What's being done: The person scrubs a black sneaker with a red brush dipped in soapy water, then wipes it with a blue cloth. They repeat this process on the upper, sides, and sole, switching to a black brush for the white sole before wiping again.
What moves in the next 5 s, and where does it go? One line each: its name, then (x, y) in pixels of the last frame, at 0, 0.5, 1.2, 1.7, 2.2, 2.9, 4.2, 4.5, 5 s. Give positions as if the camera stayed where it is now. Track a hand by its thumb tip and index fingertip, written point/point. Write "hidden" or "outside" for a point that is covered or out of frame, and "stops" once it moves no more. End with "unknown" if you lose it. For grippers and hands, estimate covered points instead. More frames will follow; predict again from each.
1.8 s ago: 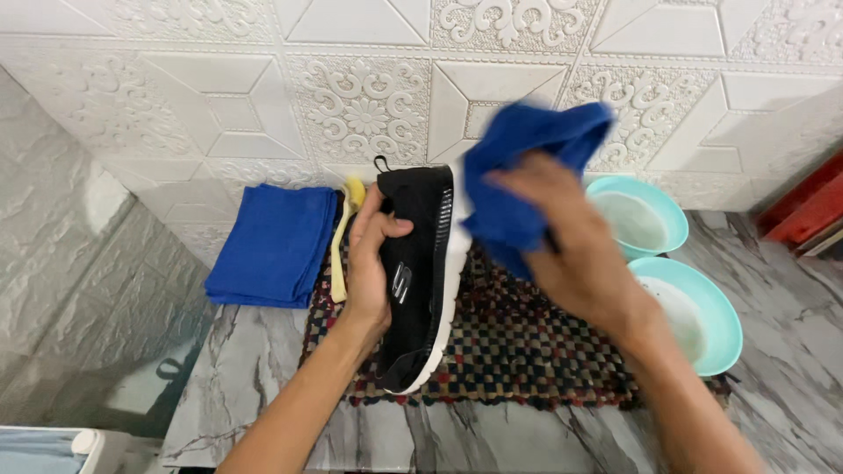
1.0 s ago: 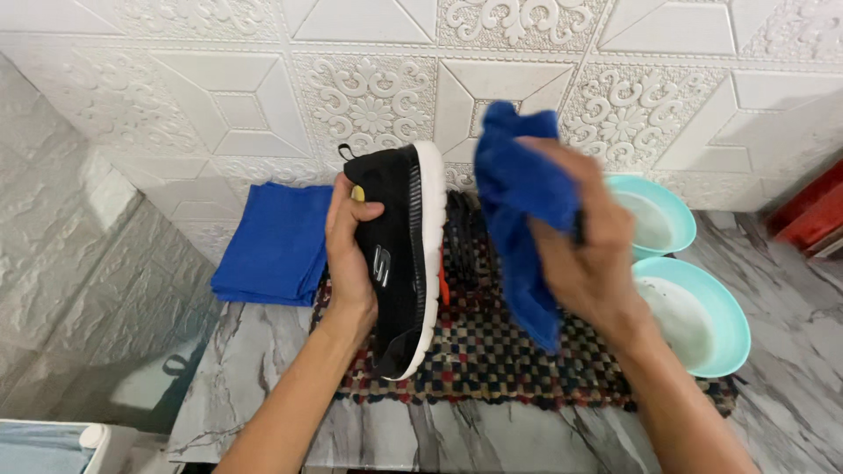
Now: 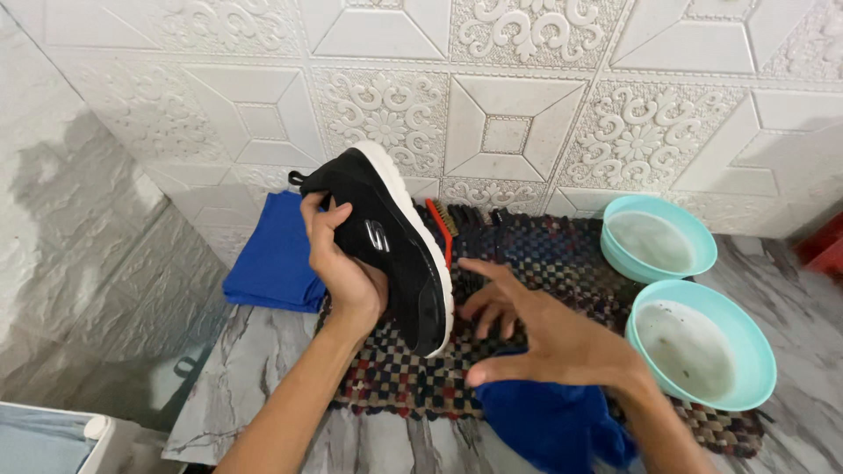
black sneaker with white sole: (389, 248) (391, 242) (434, 216) (423, 213) (394, 201) (376, 189) (395, 194) (385, 196) (398, 197)
red scrub brush: (445, 237) (445, 237) (445, 237) (445, 237) (445, 237) (449, 296) (693, 229) (766, 251) (763, 337)
left hand: (344, 219)/(338, 206) (353, 214)/(331, 201) (429, 271)/(412, 179) (452, 289)/(426, 241) (448, 288)/(422, 212) (431, 270)/(403, 202) (459, 274)/(408, 282) (438, 261)/(418, 238) (455, 261)/(433, 246)
right hand: (472, 385)/(460, 267) (445, 361)/(453, 253) (518, 290)/(511, 215) (503, 287)/(506, 220) (485, 286)/(484, 257) (448, 285)/(472, 292) (702, 259)/(692, 263) (752, 302)/(746, 289) (764, 388)/(761, 373)

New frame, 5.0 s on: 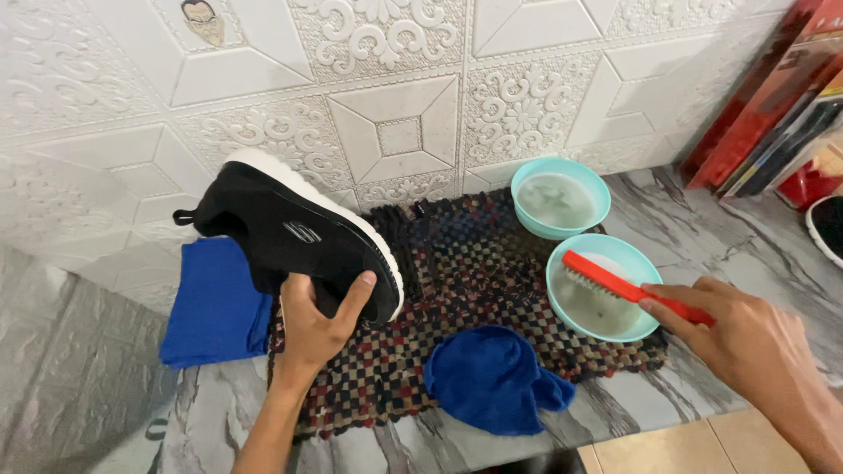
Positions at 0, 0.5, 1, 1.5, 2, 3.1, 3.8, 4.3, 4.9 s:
black sneaker with white sole: (298, 237) (319, 248) (308, 248) (333, 251) (335, 254) (301, 243) (286, 246) (316, 250) (323, 253)
red scrub brush: (630, 290) (491, 282) (411, 286) (415, 272) (400, 318) (559, 207) (628, 285) (503, 293) (415, 308)
left hand: (369, 282)/(347, 272) (370, 289)/(356, 263) (356, 289)/(345, 277) (373, 295)/(356, 265) (370, 313)/(367, 289) (378, 307)/(318, 235) (365, 299)/(335, 256) (374, 313)/(320, 242) (378, 342)/(329, 252)
right hand: (654, 317)/(653, 301) (524, 290)/(521, 274) (420, 317)/(460, 282) (434, 280)/(461, 254) (410, 336)/(433, 300) (589, 220)/(590, 213) (660, 312)/(656, 299) (519, 312)/(521, 280) (429, 316)/(444, 292)

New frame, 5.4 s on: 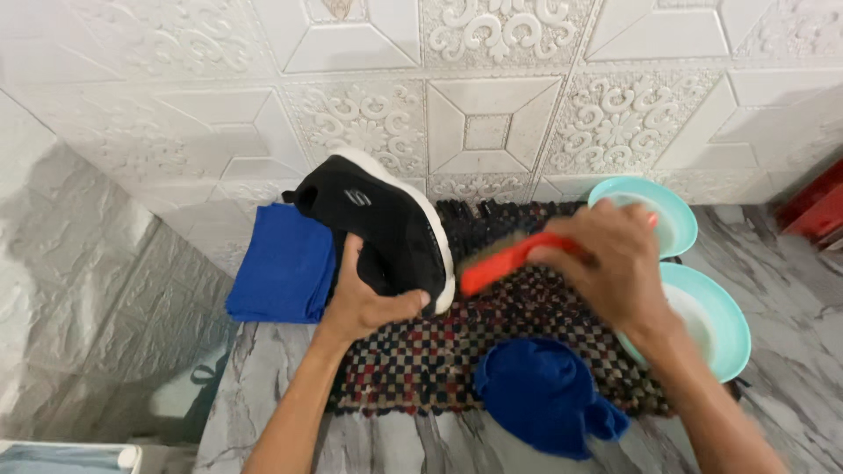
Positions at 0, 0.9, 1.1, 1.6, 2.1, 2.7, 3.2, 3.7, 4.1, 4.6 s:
black sneaker with white sole: (377, 226) (369, 226) (371, 225) (360, 225) (360, 226) (359, 222) (387, 231) (396, 239) (371, 224) (363, 225)
red scrub brush: (533, 250) (544, 224) (499, 271) (489, 280) (533, 224) (523, 227) (482, 279) (585, 184) (658, 217) (672, 235)
left hand: (415, 313)/(378, 225) (413, 297)/(387, 230) (418, 299)/(376, 223) (412, 288)/(378, 219) (412, 286)/(378, 215) (401, 294)/(364, 209) (409, 323)/(389, 218) (424, 323)/(406, 228) (442, 304)/(395, 217) (433, 283)/(387, 214)
right hand: (527, 256)/(547, 239) (537, 230)/(552, 220) (490, 275)/(507, 258) (478, 285)/(499, 269) (523, 231)/(545, 219) (508, 232)/(532, 219) (474, 286)/(493, 268) (594, 193)/(617, 183) (688, 242)/(689, 228) (698, 260)/(694, 248)

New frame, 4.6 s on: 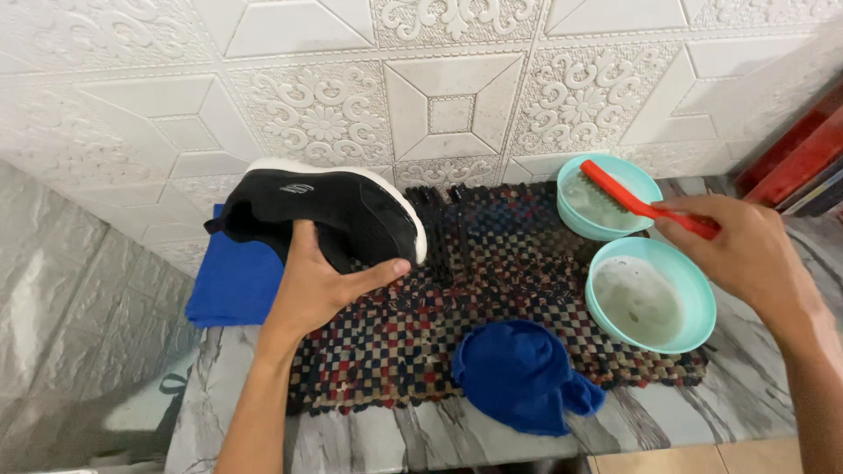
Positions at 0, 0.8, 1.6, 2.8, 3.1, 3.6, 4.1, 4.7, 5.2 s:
black sneaker with white sole: (323, 215) (331, 225) (335, 233) (322, 235) (314, 236) (320, 235) (335, 234) (354, 233) (350, 229)
red scrub brush: (640, 207) (689, 308) (453, 272) (434, 264) (460, 249) (432, 267) (429, 279) (424, 309) (466, 224)
left hand: (401, 271)/(349, 201) (387, 245)/(364, 216) (390, 263)/(360, 216) (390, 245)/(354, 217) (379, 241)/(346, 218) (381, 244)/(352, 214) (387, 259)/(356, 218) (379, 293)/(353, 214) (374, 292)/(356, 207)
right hand: (666, 230)/(662, 219) (713, 338)/(710, 308) (460, 285)/(468, 264) (443, 280)/(456, 256) (462, 267)/(475, 248) (440, 280)/(459, 253) (433, 291)/(448, 267) (428, 321)/(439, 297) (466, 243)/(477, 233)

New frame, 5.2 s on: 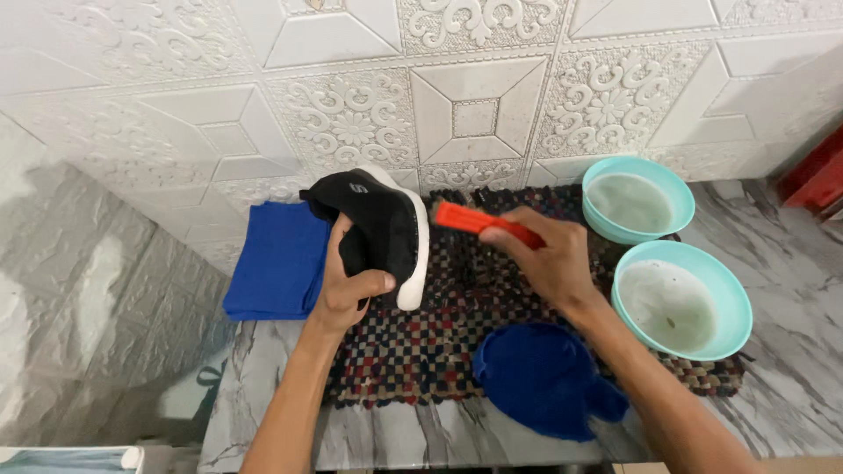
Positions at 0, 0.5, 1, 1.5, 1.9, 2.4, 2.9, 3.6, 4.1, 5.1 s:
black sneaker with white sole: (374, 229) (368, 221) (365, 216) (349, 217) (351, 214) (341, 213) (349, 214) (305, 208) (321, 209) (320, 207)
red scrub brush: (487, 225) (457, 283) (470, 265) (477, 232) (464, 264) (456, 248) (433, 305) (447, 228) (419, 246) (419, 245)
left hand: (396, 291)/(380, 208) (387, 294)/(360, 200) (387, 269)/(361, 201) (384, 268)/(354, 203) (387, 275)/(356, 214) (372, 266)/(348, 201) (374, 269)/(348, 208) (344, 250)/(316, 194) (351, 254)/(324, 201) (348, 253)/(324, 201)
right hand: (487, 244)/(498, 234) (456, 300)/(471, 278) (466, 288)/(481, 264) (479, 254)/(499, 233) (460, 287)/(477, 262) (459, 267)/(475, 245) (440, 320)/(460, 290) (442, 242)/(457, 236) (410, 256)/(423, 254) (436, 261)/(461, 280)

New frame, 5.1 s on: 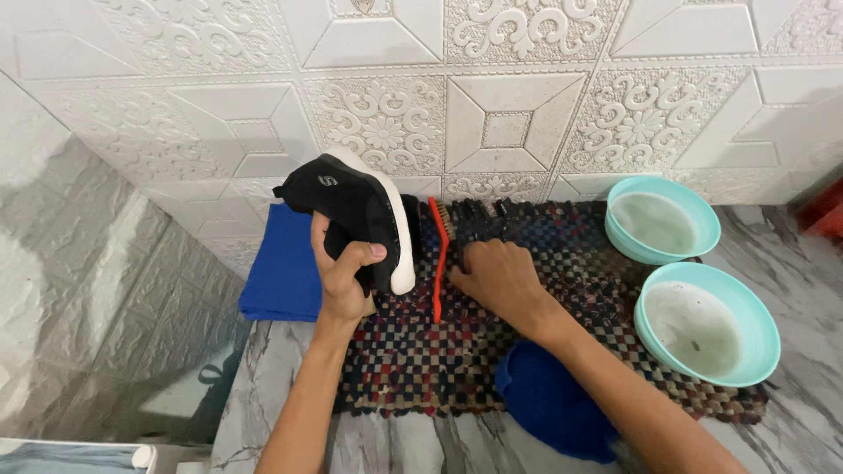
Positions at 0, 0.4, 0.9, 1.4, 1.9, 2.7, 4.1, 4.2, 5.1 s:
black sneaker with white sole: (354, 211) (352, 210) (354, 211) (356, 215) (356, 214) (370, 217) (378, 217) (380, 218) (394, 226)
crumpled blue cloth: (553, 403) (553, 403) (553, 403) (553, 403) (553, 403) (553, 403) (553, 403) (553, 403) (457, 291)
left hand: (379, 259)/(359, 205) (376, 260)/(354, 208) (380, 258)/(359, 206) (382, 259)/(361, 207) (383, 257)/(363, 207) (397, 254)/(375, 205) (412, 252)/(383, 204) (413, 251)/(383, 204) (430, 279)/(399, 224)
right hand: (458, 271)/(483, 291) (442, 314)/(470, 316) (428, 322)/(453, 317) (473, 301)/(485, 295) (490, 300)/(501, 293) (498, 305)/(513, 300) (508, 270)/(522, 265) (507, 339)/(518, 308) (469, 321)/(467, 294)

